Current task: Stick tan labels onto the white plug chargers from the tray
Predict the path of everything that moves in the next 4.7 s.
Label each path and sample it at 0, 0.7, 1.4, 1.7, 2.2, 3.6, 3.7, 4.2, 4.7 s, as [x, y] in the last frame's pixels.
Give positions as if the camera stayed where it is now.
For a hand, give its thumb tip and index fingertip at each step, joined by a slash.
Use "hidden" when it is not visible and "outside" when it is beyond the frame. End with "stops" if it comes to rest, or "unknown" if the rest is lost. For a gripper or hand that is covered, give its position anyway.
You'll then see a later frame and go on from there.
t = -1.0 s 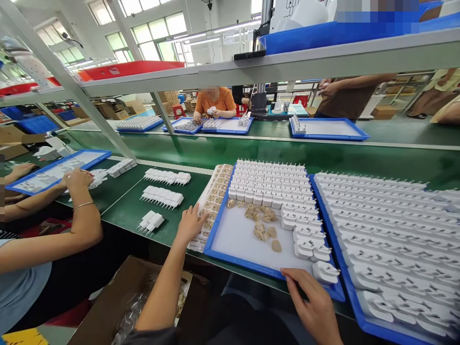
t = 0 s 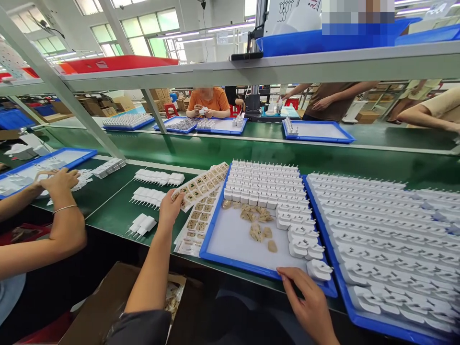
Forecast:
white sheet of tan labels: [201, 186] [236, 226] [252, 224] [247, 221] [248, 216] stops
tan label: hidden hidden hidden hidden [266, 276] [265, 282] [265, 283] [265, 268] [261, 267]
left hand: [182, 190]/[180, 191] [234, 256]/[232, 243] [245, 249]/[251, 241] [244, 235]/[247, 240] [238, 226]/[232, 235] [259, 278]/[261, 251] [257, 276]/[260, 250] [261, 278]/[260, 256] [260, 278]/[258, 256]
right hand: [285, 277]/[277, 273] [251, 270]/[252, 251] [269, 255]/[265, 251] [270, 260]/[267, 260] [273, 277]/[271, 277] [274, 279]/[273, 279] [274, 278]/[274, 279] [273, 265]/[273, 265] [269, 265]/[270, 264]

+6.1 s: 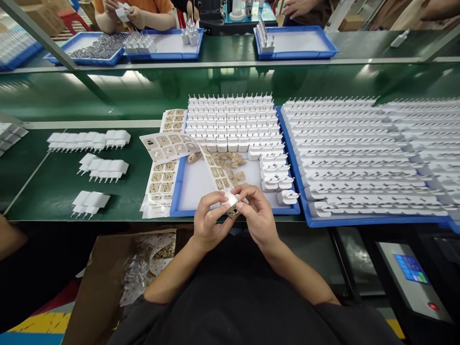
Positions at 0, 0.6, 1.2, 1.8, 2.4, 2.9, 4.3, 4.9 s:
white sheet of tan labels: [207, 158] [207, 158] [207, 158] [198, 162] [199, 170] [209, 158] stops
white plug charger: [231, 203] [226, 201] [116, 199] [103, 201] stops
white plug charger: hidden hidden hidden hidden hidden hidden [205, 190] [230, 208]
tan label: hidden hidden hidden hidden hidden [235, 207] [233, 215] [237, 222]
left hand: [234, 211]/[230, 209] [230, 210]/[220, 198] [122, 195]/[113, 188] [184, 190]/[186, 188] [225, 194]/[225, 185] [213, 177]/[199, 178] [193, 192]/[193, 185] [227, 216]/[225, 195]
right hand: [237, 203]/[239, 201] [239, 211]/[236, 214] [235, 184]/[230, 175] [221, 200]/[216, 186] [235, 199]/[231, 194] [245, 204]/[242, 204] [243, 211]/[240, 212] [246, 212]/[245, 212]

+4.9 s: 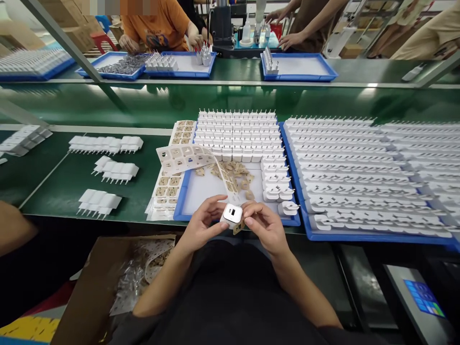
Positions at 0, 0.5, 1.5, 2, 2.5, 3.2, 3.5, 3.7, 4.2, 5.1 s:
white plug charger: [231, 214] [232, 216] [231, 217] [234, 215] [233, 216] [195, 204] [123, 203] [117, 200] [112, 193] [88, 191]
tan label: [238, 227] [238, 215] [234, 220] [235, 224] [235, 221] hidden hidden hidden hidden hidden
left hand: [228, 222]/[227, 202] [231, 223]/[232, 205] [229, 224]/[230, 210] [234, 223]/[232, 222] [232, 222]/[230, 218] [199, 211]/[193, 195] [135, 202]/[129, 193] [129, 201]/[112, 190] [124, 194]/[94, 180] [162, 190]/[164, 185]
right hand: [247, 218]/[246, 219] [245, 208]/[246, 207] [240, 209]/[244, 203] [237, 217]/[239, 212] [240, 215]/[238, 212] [251, 181]/[247, 172] [239, 182]/[237, 176] [237, 186]/[236, 181] [235, 191]/[233, 186] [244, 198]/[238, 194]

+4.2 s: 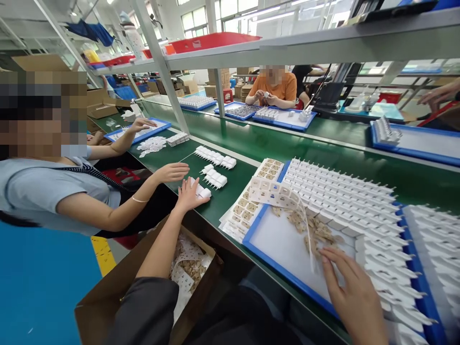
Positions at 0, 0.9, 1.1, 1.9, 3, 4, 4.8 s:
white sheet of tan labels: [295, 199] [295, 199] [294, 211] [297, 222] [319, 224] stops
white plug charger: [205, 194] [195, 185] stops
white plug charger: hidden hidden hidden hidden [345, 289] [333, 292] [330, 287]
tan label: hidden hidden hidden hidden [333, 319] [330, 294] [318, 286]
left hand: [208, 198]/[198, 178] [247, 214]/[246, 209] [297, 242]/[292, 242] [308, 245]/[297, 244] [328, 297]/[315, 260] [309, 296]/[319, 275] [307, 292]/[308, 272]
right hand: [323, 261]/[320, 253] [336, 278]/[329, 267] [321, 283]/[316, 273] [326, 286]/[325, 287] [346, 327]/[351, 330] [343, 297]/[345, 298] [337, 291]/[336, 281]

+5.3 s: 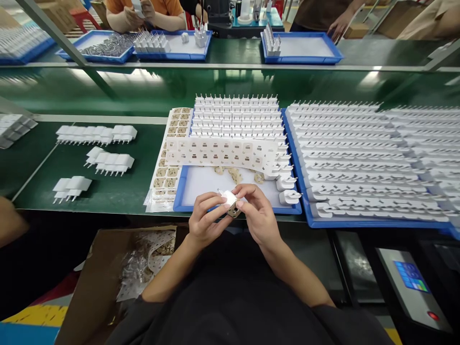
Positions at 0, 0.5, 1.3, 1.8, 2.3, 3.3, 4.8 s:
white sheet of tan labels: [223, 153] [223, 153] [223, 153] [219, 155] [220, 198] [192, 169] [200, 181]
white plug charger: [231, 202] [224, 203] [88, 188] [91, 190] stops
tan label: [234, 211] [224, 206] hidden hidden hidden hidden hidden
left hand: [231, 211]/[229, 208] [225, 213]/[219, 201] [101, 182]/[87, 177] [218, 176]/[221, 171] [210, 175]/[193, 144] [181, 157]/[176, 144] [182, 169]/[179, 166]
right hand: [238, 201]/[239, 200] [233, 206]/[228, 206] [248, 176]/[244, 167] [271, 153]/[267, 134] [228, 259]/[222, 265] [222, 190]/[212, 185] unknown

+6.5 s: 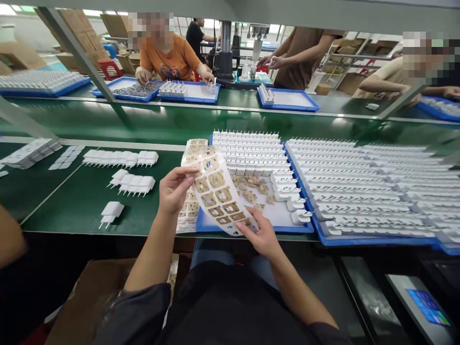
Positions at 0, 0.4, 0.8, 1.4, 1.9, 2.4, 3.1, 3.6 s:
white sheet of tan labels: [217, 192] [226, 186] [218, 186] [217, 187] [217, 183] [218, 182] [225, 197] [225, 197]
white plug charger: hidden hidden hidden hidden hidden hidden [246, 171] [236, 217]
tan label: hidden hidden hidden [231, 231] [232, 228] [244, 227] [254, 225] [239, 234]
left hand: [192, 175]/[194, 168] [208, 176]/[207, 161] [203, 229]/[200, 234] [225, 239]/[230, 222] [227, 235]/[231, 217] [234, 238]/[232, 211] [251, 179]/[245, 169] [239, 227]/[229, 212]
right hand: [240, 225]/[242, 207] [240, 226]/[235, 215] [232, 231]/[234, 215] [237, 229]/[235, 224] [236, 222]/[235, 221] [253, 226]/[250, 226] [260, 226]/[259, 226] [246, 230]/[245, 230]

